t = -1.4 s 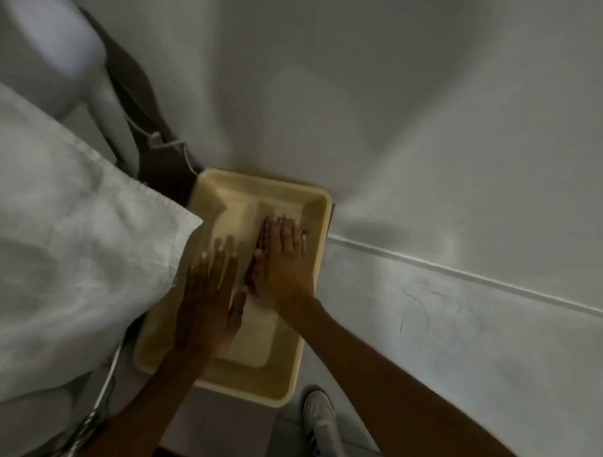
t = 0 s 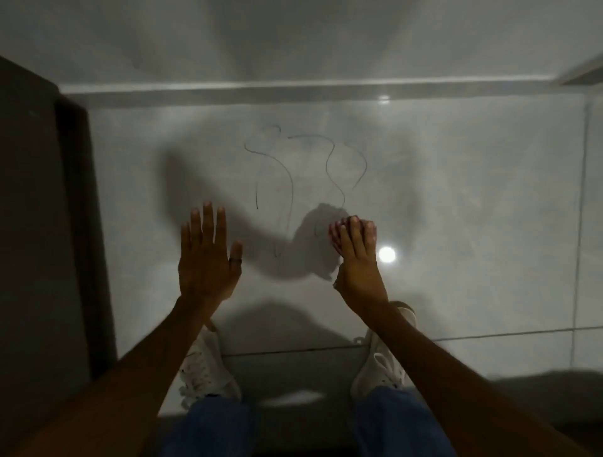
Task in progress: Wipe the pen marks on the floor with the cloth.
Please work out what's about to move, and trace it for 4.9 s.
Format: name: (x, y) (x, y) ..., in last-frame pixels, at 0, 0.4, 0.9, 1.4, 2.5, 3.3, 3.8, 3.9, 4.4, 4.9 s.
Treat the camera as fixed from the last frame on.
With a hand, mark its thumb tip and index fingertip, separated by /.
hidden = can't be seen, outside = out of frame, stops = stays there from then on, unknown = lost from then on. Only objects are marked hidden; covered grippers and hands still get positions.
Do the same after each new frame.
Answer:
red and white checked cloth: (351, 234) (342, 232) (353, 147) (347, 179) (324, 132) (297, 127) (252, 177) (258, 197) (276, 248) (283, 131)
left hand: (238, 239)/(216, 207) (236, 217)/(218, 194) stops
right hand: (342, 268)/(348, 223) (323, 246)/(339, 220) (332, 159)/(349, 130) (331, 191)/(343, 165) (307, 143)/(319, 116) (278, 135)/(288, 109) (234, 195)/(232, 167) (241, 215)/(239, 188) (274, 268)/(260, 246) (279, 152)/(270, 121)

